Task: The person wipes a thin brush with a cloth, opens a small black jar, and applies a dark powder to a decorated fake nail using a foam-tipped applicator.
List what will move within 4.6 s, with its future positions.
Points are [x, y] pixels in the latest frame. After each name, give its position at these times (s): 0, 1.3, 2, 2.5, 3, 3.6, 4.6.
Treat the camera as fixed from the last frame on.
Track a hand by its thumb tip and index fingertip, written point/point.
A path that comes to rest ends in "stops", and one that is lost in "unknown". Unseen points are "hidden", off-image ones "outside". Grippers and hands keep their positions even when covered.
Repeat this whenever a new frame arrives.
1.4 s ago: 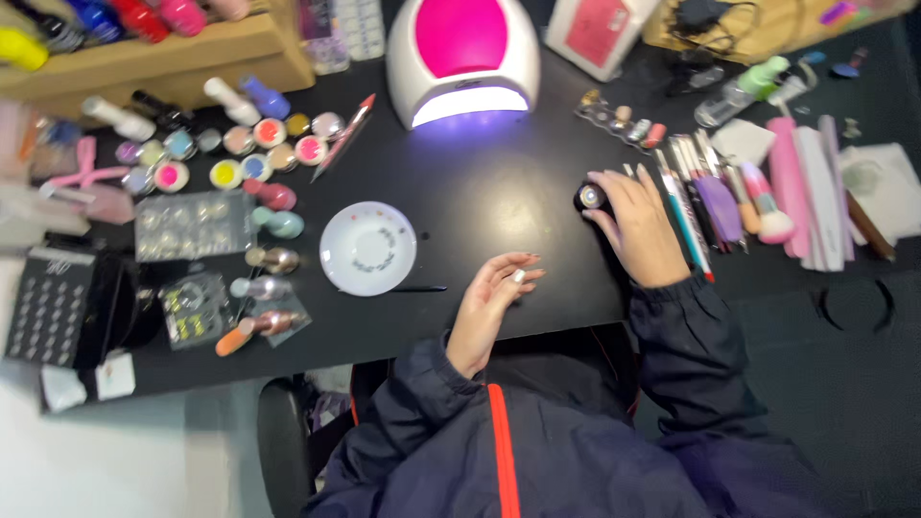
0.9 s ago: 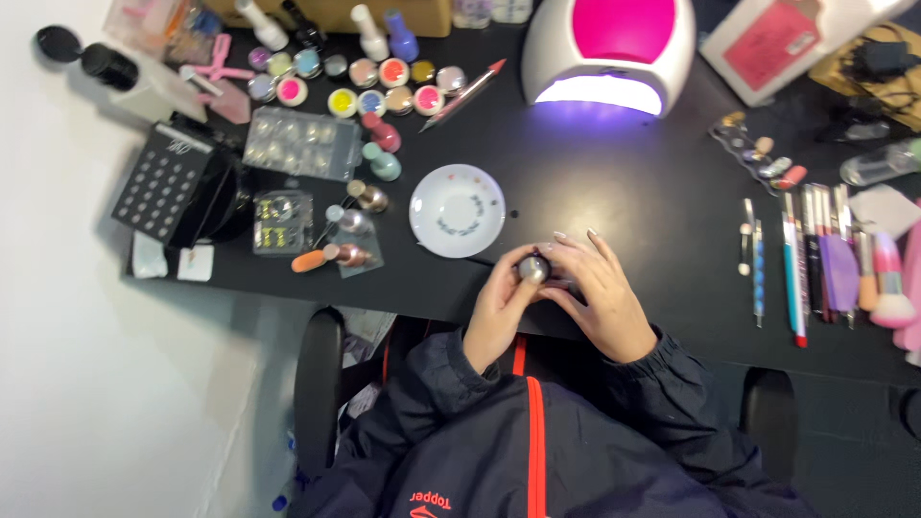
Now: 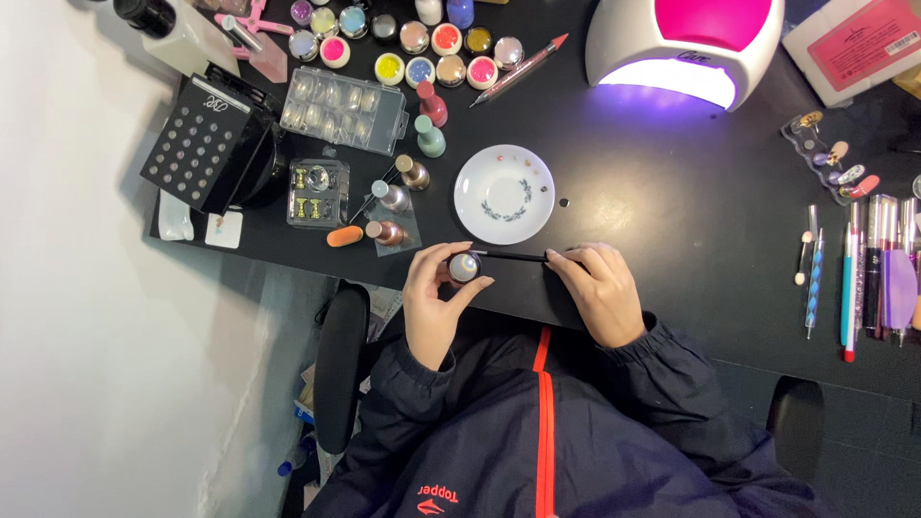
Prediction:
small black bottle with silver cap: [463, 266] [615, 273] [620, 264] stops
thin black nail brush: [518, 258] [685, 296] [747, 298] [768, 315] [747, 297] [674, 261] [677, 286]
small white square wipe: outside outside outside outside outside [754, 268] [721, 268]
left hand: [490, 277]/[465, 244] [637, 291]/[640, 254] [796, 330]/[807, 336] [809, 332]/[823, 344] [784, 311]/[794, 328] [697, 284]/[722, 271] [683, 294]/[695, 308]
right hand: [553, 262]/[554, 258] [725, 314]/[724, 312] outside outside outside [767, 273]/[768, 267] [780, 272]/[745, 253]

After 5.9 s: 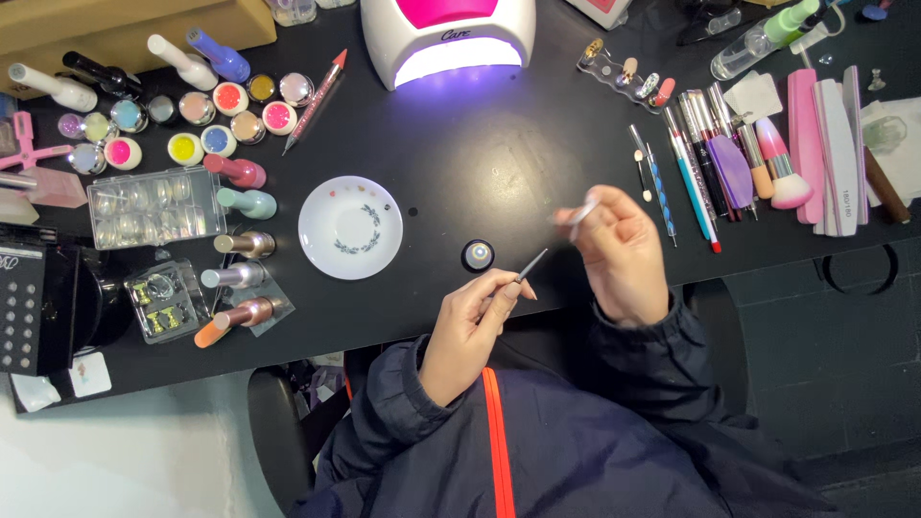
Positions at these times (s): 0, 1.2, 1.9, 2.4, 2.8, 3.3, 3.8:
thin black nail brush: [522, 273] [514, 271] [471, 265] [491, 270] [505, 267] [524, 297] [426, 334]
small white square wipe: [581, 216] [579, 214] [515, 259] [538, 299] [543, 314] [424, 298] [149, 331]
left hand: [513, 285]/[531, 294] [507, 286]/[524, 291] [503, 263]/[494, 258] [534, 292]/[523, 286] [532, 310]/[524, 305] [420, 293]/[415, 277] [165, 334]/[165, 330]
right hand: [583, 214]/[586, 201] [586, 212]/[586, 199] [547, 266]/[530, 238] [517, 254]/[493, 261] [509, 238]/[496, 254] [520, 251]/[523, 234] [413, 313]/[384, 299]

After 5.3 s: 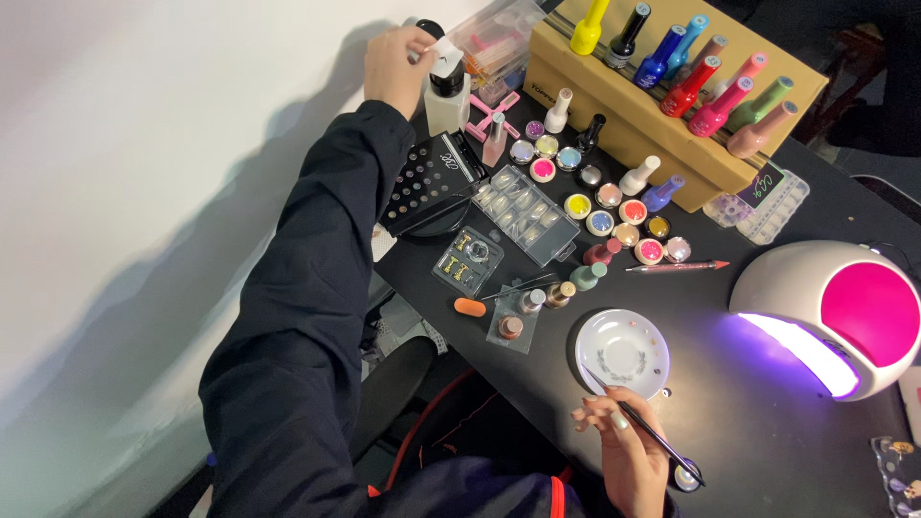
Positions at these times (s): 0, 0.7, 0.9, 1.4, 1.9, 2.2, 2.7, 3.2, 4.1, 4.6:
thin black nail brush: [645, 429] [647, 429] [645, 428] [644, 430] [651, 431] [660, 433] [711, 474] outside outside outside
small white square wipe: [443, 56] [450, 60] [451, 59] [453, 64] [454, 62] [450, 67] [552, 193] [732, 457] [739, 479] [730, 487]
left hand: [433, 49]/[436, 51] [428, 82]/[444, 68] [432, 88]/[446, 66] [433, 98]/[450, 68] [432, 90]/[450, 67] [437, 81]/[447, 77] [535, 207]/[546, 186] [725, 467]/[725, 442] [731, 511]/[738, 460] [739, 500]/[735, 477]
right hand: [618, 419]/[608, 395] [620, 419]/[609, 395] [616, 417]/[608, 394] [613, 419]/[605, 397] [619, 419]/[610, 398] [635, 421]/[619, 399] [698, 456]/[662, 433] outside/[751, 510] outside/[765, 517] outside

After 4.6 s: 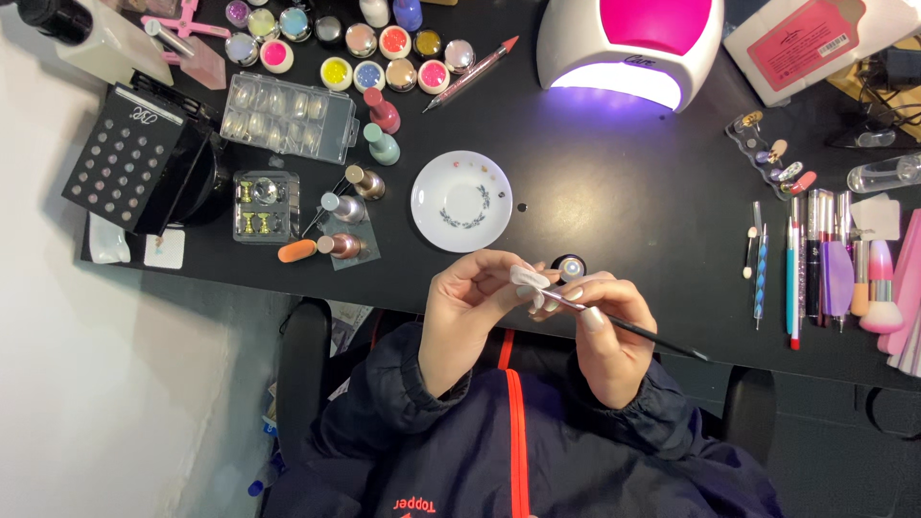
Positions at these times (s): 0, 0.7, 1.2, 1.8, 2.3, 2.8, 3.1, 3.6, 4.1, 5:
thin black nail brush: [622, 324] [639, 337] [628, 336] [630, 336] [632, 333] [624, 344] [622, 348] [630, 362] [642, 338] [625, 335]
small white square wipe: [530, 279] [508, 275] [528, 286] [523, 298] [521, 289] [524, 303] [518, 300] [542, 269] [552, 273] [550, 266]
left hand: [539, 286]/[533, 267] [522, 277]/[513, 263] [543, 296]/[533, 268] [535, 296]/[520, 285] [531, 293]/[520, 269] [531, 301]/[518, 287] [529, 297]/[516, 284] [528, 284]/[520, 255] [538, 301]/[530, 261] [525, 285]/[543, 265]
right hand: [585, 308]/[572, 298] [599, 324]/[591, 315] [575, 318]/[575, 312] [579, 322]/[574, 314] [597, 322]/[585, 319] [572, 326]/[572, 320] [570, 329]/[570, 323] [594, 347]/[590, 339] [619, 326]/[612, 317] [578, 305]/[577, 299]

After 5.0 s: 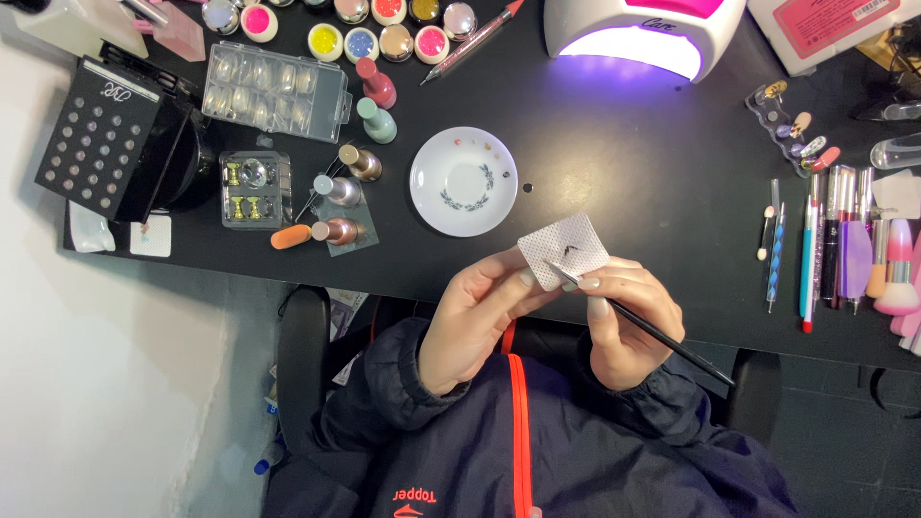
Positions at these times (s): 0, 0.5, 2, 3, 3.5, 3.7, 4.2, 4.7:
thin black nail brush: [643, 325] [646, 331] [644, 331] [666, 328] [650, 324] [647, 325] [639, 333] [645, 325]
small white square wipe: [563, 252] [552, 261] [537, 272] [528, 267] [540, 275] stops
left hand: [536, 273]/[554, 251] [550, 284]/[554, 251] [536, 277]/[530, 279] [533, 275]/[524, 275] [545, 292]/[535, 283] [548, 287]/[540, 276] [535, 280]/[531, 280] [540, 286]/[534, 282]
right hand: [592, 294]/[591, 287] [587, 301]/[585, 294] [580, 303]/[583, 298] [619, 311]/[616, 302] [596, 306]/[596, 299] [587, 305]/[590, 299] [578, 310]/[583, 303] [590, 311]/[590, 304]

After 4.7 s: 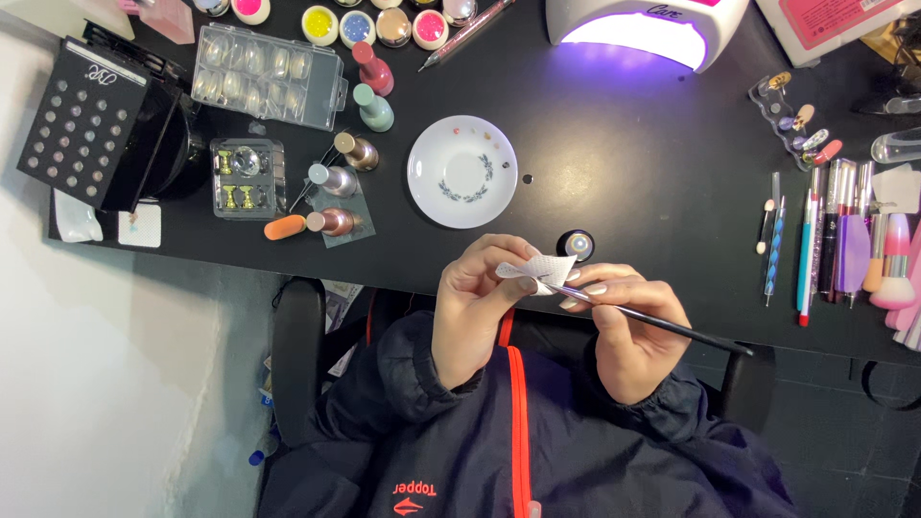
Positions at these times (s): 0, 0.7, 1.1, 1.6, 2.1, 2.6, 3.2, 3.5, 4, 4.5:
thin black nail brush: [648, 319] [641, 328] [642, 327] [664, 308] [650, 308] [675, 321] [670, 315] [677, 313] [682, 312] [713, 262]
small white square wipe: [538, 272] [533, 271] [533, 270] [524, 258] [551, 270] [563, 256] [565, 252] [569, 255] [564, 269] [574, 299]
left hand: [542, 280]/[536, 275] [532, 273]/[534, 271] [533, 273]/[536, 269] [528, 273]/[521, 268] [547, 287]/[542, 275] [547, 277]/[559, 259] [538, 280]/[562, 275] [554, 292]/[567, 257] [533, 261]/[560, 247] [550, 283]/[585, 273]
right hand: [592, 305]/[592, 297] [583, 310]/[589, 305] [585, 308]/[591, 303] [625, 301]/[622, 296] [604, 298]/[607, 293] [622, 300]/[630, 294] [624, 287]/[617, 288] [635, 287]/[623, 285] [637, 285]/[626, 292] [666, 258]/[641, 271]

